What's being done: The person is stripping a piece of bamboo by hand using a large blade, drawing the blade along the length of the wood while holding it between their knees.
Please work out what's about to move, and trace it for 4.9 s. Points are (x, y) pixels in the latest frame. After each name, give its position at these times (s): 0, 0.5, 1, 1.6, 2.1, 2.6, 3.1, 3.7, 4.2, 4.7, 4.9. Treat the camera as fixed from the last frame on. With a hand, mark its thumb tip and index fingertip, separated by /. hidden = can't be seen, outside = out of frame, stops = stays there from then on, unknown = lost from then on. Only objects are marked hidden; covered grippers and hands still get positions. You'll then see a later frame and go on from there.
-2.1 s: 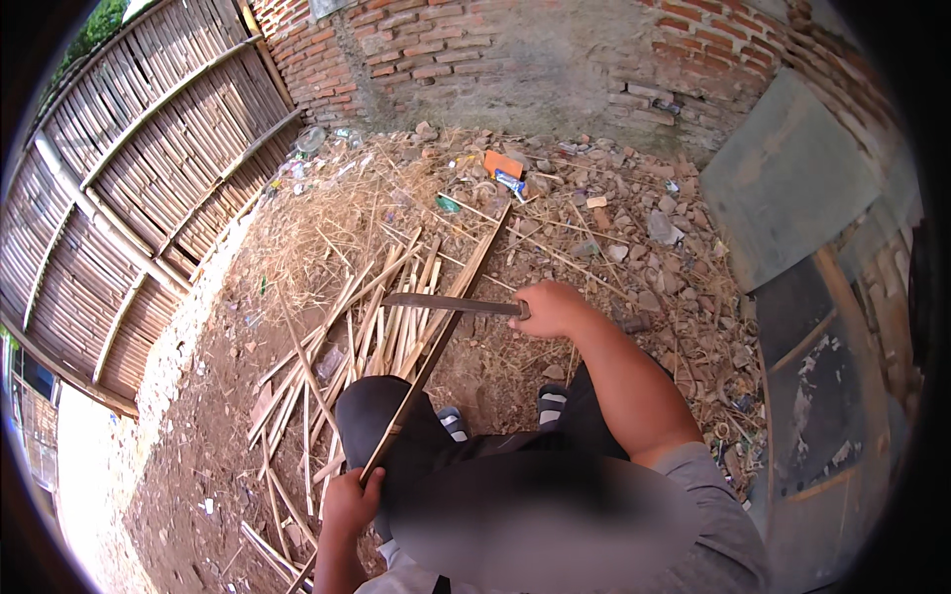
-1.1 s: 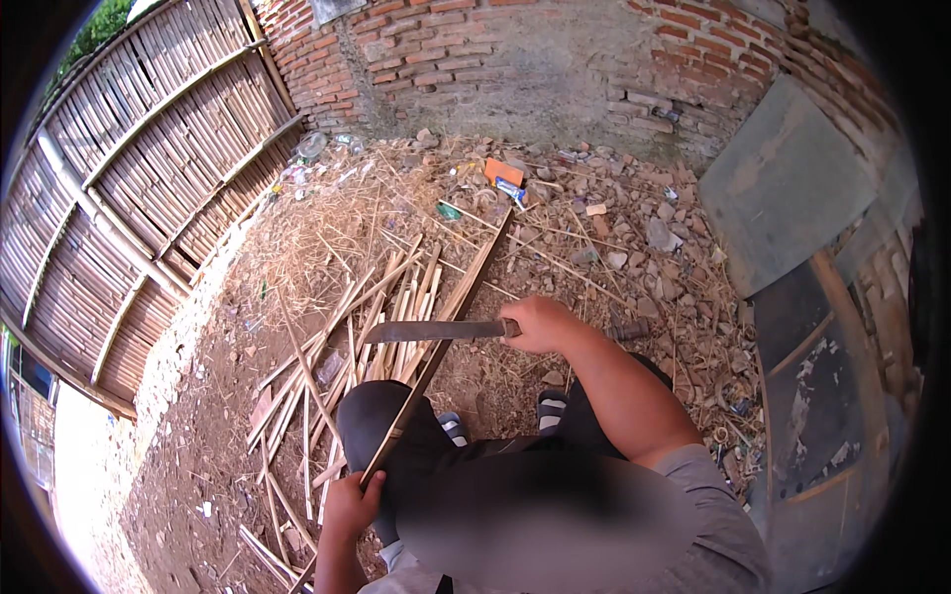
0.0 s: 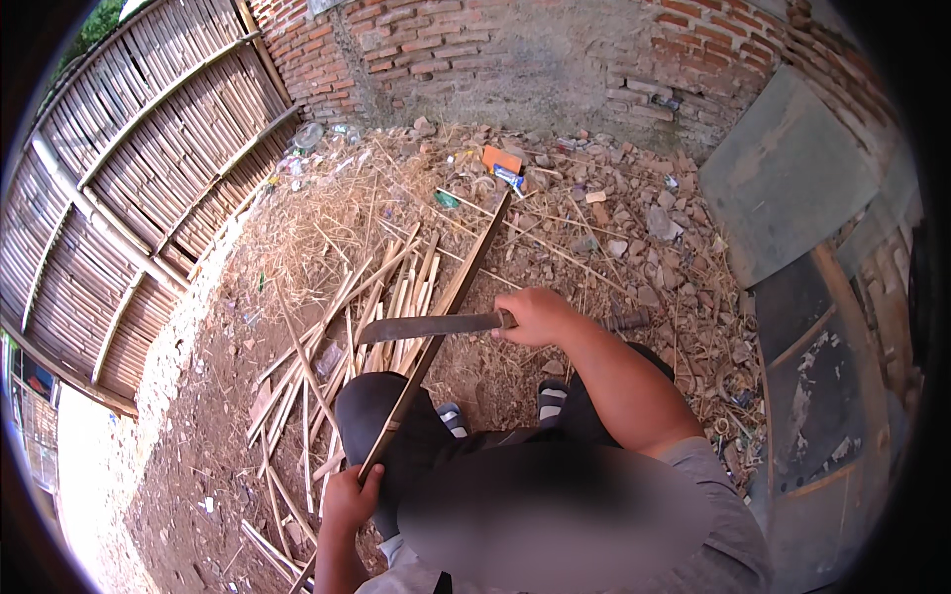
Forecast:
machete: (437, 324) (438, 323) (432, 333) (432, 343) (456, 294) (446, 318) (461, 294) (455, 301) (441, 331) (452, 304) (452, 307)
right hand: (497, 336)/(506, 317) (495, 338)/(504, 319) (504, 345)/(506, 325) (503, 355)/(504, 339) (516, 330)/(519, 312) (510, 343)/(513, 330) (519, 333)/(521, 315) (518, 339)/(517, 321) (511, 353)/(510, 335) (512, 338)/(517, 320) (512, 338)/(516, 320)

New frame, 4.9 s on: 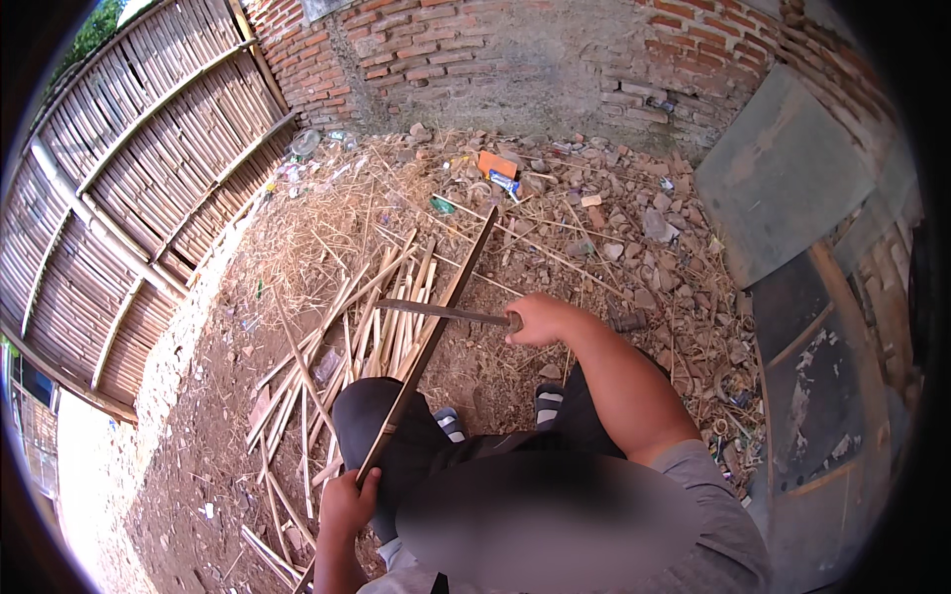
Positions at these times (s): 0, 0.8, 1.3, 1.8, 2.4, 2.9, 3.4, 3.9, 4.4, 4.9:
machete: (447, 312) (437, 339) (442, 326) (451, 301) (450, 306) (451, 310) (449, 309) (449, 306) (454, 295) (450, 307)

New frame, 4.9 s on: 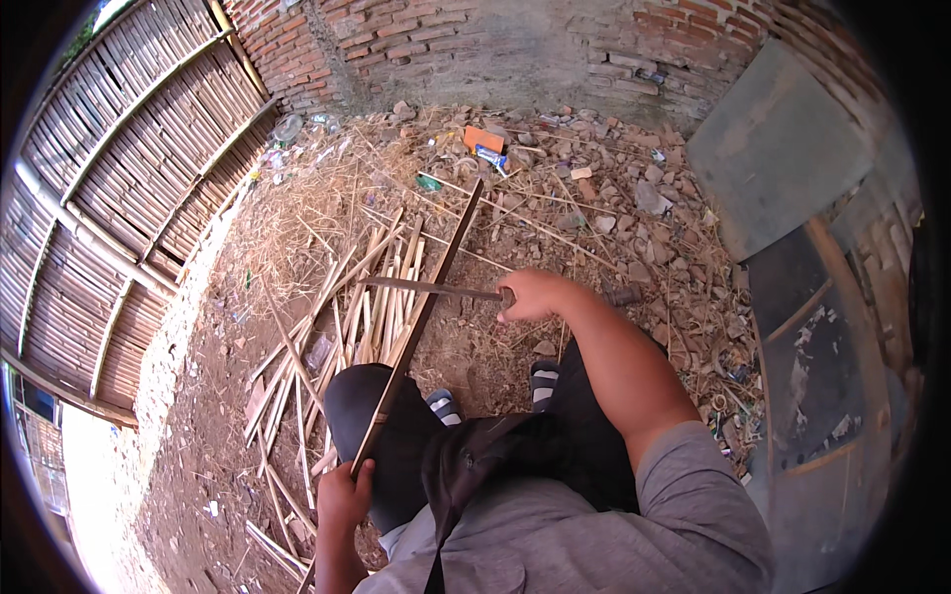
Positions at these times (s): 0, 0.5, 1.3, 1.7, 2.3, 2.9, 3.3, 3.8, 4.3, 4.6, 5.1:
machete: (437, 288) (428, 308) (451, 265) (433, 302) (430, 307) (439, 285) stops

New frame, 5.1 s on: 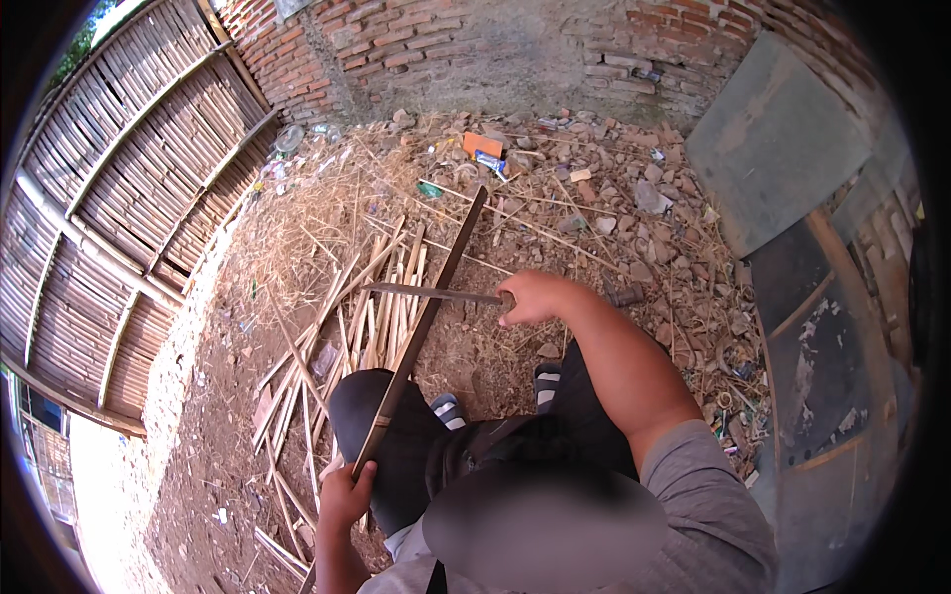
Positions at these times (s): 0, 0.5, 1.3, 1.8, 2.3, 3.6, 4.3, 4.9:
machete: (438, 293) (434, 301) (434, 306) (433, 307) (433, 306) (439, 288) (487, 221) (459, 236)
long bamboo strip with dark skin: (398, 383) (397, 382) (397, 382) (397, 383) (397, 381) (399, 377) (385, 372) (391, 365)
right hand: (502, 326)/(502, 301) (501, 331)/(501, 306) (500, 332)/(506, 312) (502, 335)/(498, 312) (503, 331)/(503, 312) (507, 318)/(508, 292) (522, 276)/(531, 258) (514, 285)/(521, 264)

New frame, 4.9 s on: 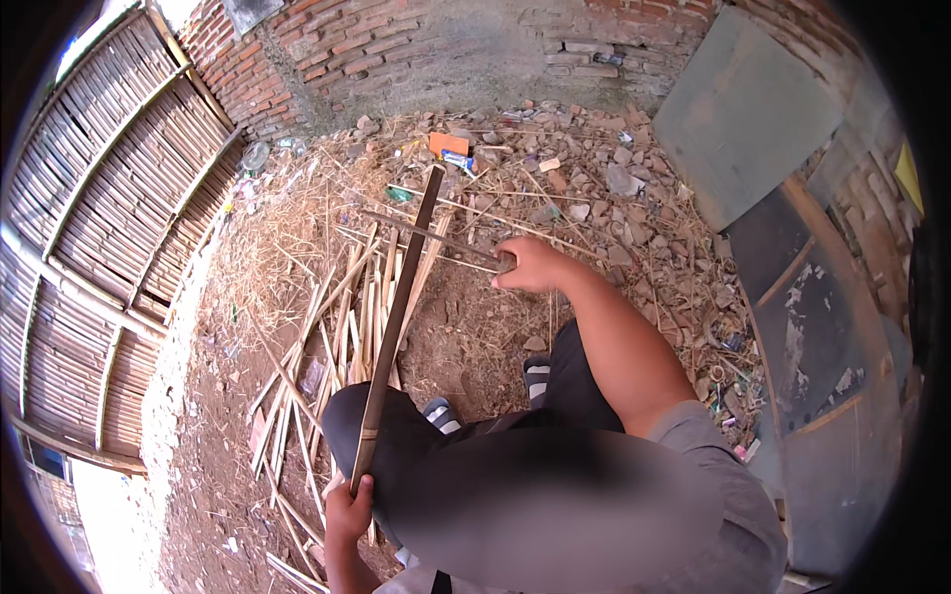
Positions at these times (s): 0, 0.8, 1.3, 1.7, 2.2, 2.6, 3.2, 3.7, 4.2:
machete: (438, 238) (419, 285) (445, 239) (480, 192) (504, 162) (495, 172) (487, 198) (477, 213) (471, 213)
long bamboo strip with dark skin: (382, 374) (388, 378) (387, 386) (345, 390) (304, 512) (316, 585) outside outside hidden
left hand: (367, 476)/(367, 498) (371, 475)/(364, 491) (372, 476)/(367, 492) (356, 488)/(361, 501) (349, 569)/(348, 577) outside (485, 526)/(469, 504) (687, 555)/(690, 527) outside/(731, 574)
right hand: (498, 282)/(503, 260) (496, 304)/(496, 286) (504, 278)/(512, 260) (520, 250)/(532, 234) (529, 227)/(546, 213) (520, 229)/(532, 227) (524, 245)/(537, 230) (526, 257)/(541, 245) (517, 262)/(531, 245)

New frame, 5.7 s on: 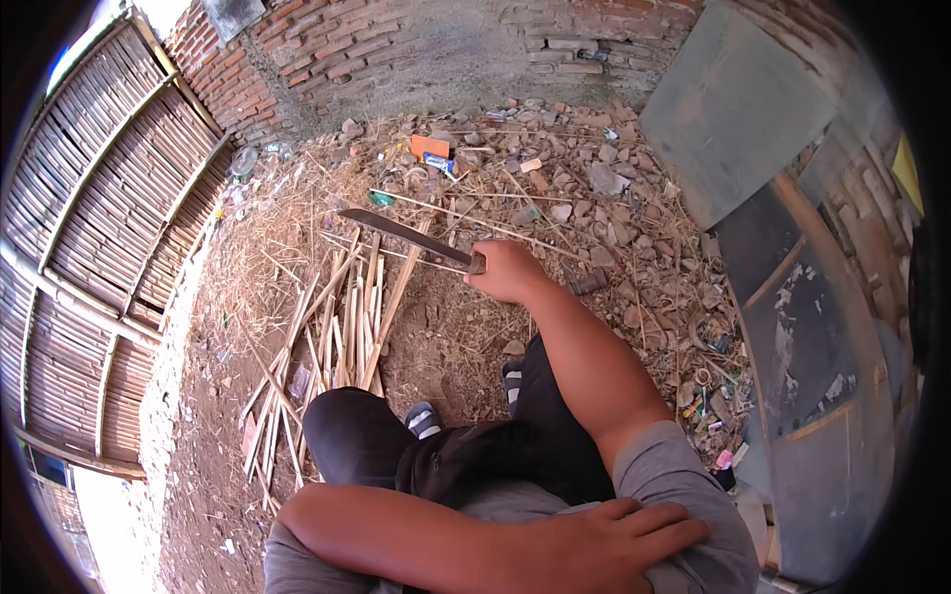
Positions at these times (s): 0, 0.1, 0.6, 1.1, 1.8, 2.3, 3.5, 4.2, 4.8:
machete: (415, 236) (412, 238) (409, 242) (412, 235) (462, 193) (466, 176) (425, 192) (437, 217) (411, 206)
pale bamboo strip: hidden hidden hidden hidden (333, 381) (333, 381) (336, 409) (323, 403) (282, 436)
left hand: outside/(718, 543) outside/(710, 559) outside/(716, 544) (489, 577)/(527, 552) (326, 400)/(316, 404) (361, 417)/(350, 412) (380, 446)/(367, 444) (365, 449)/(357, 450) (317, 476)/(314, 481)
right hand: (469, 281)/(478, 265) (469, 282)/(477, 265) (468, 284)/(475, 265) (469, 284)/(475, 263) (468, 253)/(482, 250) (472, 246)/(486, 245) (445, 261)/(459, 259) (438, 268)/(455, 263) (428, 276)/(450, 274)

